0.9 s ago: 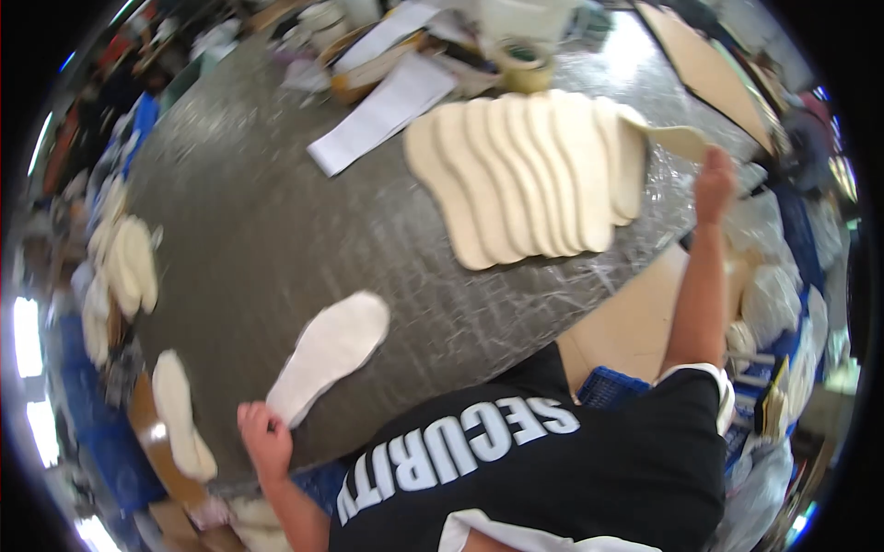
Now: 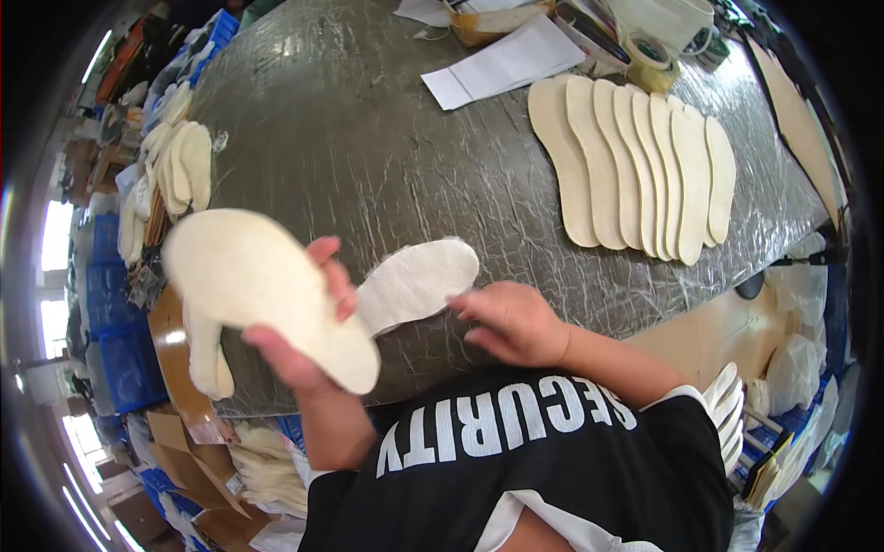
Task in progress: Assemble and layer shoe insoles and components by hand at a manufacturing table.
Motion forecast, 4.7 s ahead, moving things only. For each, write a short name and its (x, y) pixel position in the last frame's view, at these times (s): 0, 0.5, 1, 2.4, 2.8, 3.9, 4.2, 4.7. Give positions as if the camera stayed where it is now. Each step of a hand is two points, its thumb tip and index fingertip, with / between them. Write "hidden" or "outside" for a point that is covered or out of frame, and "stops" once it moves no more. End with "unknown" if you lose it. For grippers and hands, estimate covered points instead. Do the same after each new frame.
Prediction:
beige felt insole marked 6: (269, 294) (395, 300) (396, 298) (410, 293) (402, 312) (414, 306) (423, 293) (425, 269)
white fleece insole: (403, 288) (403, 288) (403, 288) hidden (391, 269) (405, 273) (397, 272) (384, 284)
left hand: (245, 342)/(305, 240) (389, 361)/(348, 304) (391, 355)/(357, 299) (394, 353)/(370, 302) (403, 368)/(376, 305) (372, 314)/(364, 314) (391, 287)/(383, 269) (361, 281)/(368, 281)
right hand: (470, 334)/(459, 292) (489, 281)/(469, 263) (486, 283)/(460, 269) (467, 314)/(455, 235) (470, 340)/(426, 265) (501, 327)/(457, 248) (450, 325)/(399, 266) (430, 306)/(392, 243)

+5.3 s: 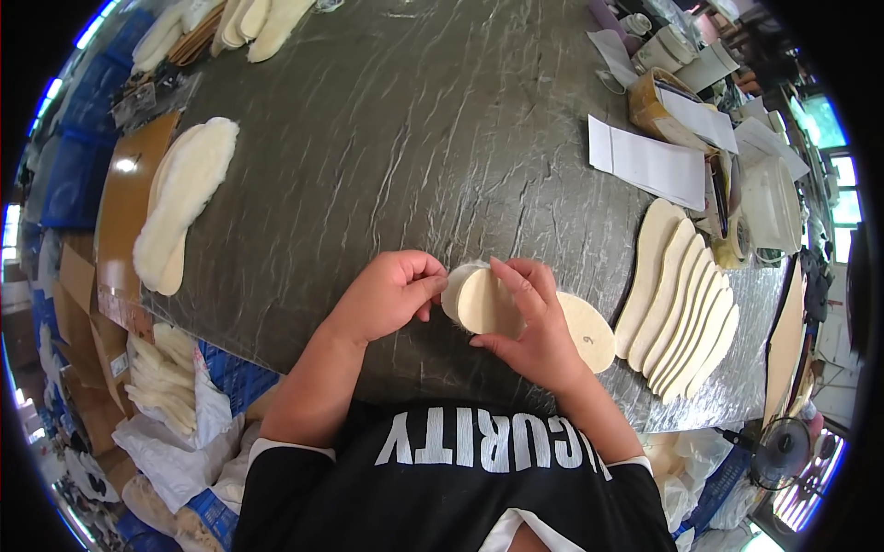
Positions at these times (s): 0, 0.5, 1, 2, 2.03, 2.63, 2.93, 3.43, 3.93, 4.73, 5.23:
beige felt insole marked 6: (500, 306) (501, 304) (555, 317) (485, 305) (488, 311) (514, 368) (503, 368) (493, 358) (489, 363) (492, 366) hidden
white fleece insole: (454, 287) (464, 283) (484, 280) (475, 329) (479, 331) (508, 387) (506, 390) (496, 383) (504, 393) (491, 386) (473, 356)
left hand: (443, 281)/(446, 290) (456, 285)/(460, 294) (462, 302)/(454, 299) (417, 229)/(430, 234) (411, 223)/(430, 229) (458, 355)/(486, 326) (451, 362)/(462, 340) (468, 375)/(472, 360) (460, 379)/(472, 375) (463, 365)/(469, 362) (443, 334)/(452, 312)
right hand: (477, 344)/(491, 263) (478, 340)/(495, 261) (473, 328)/(495, 254) (500, 364)/(493, 269) (504, 370)/(491, 272) (525, 422)/(455, 366) (523, 434)/(470, 377) (497, 398)/(497, 369) (504, 365)/(500, 365) (499, 389)/(496, 379) (470, 393)/(479, 322)

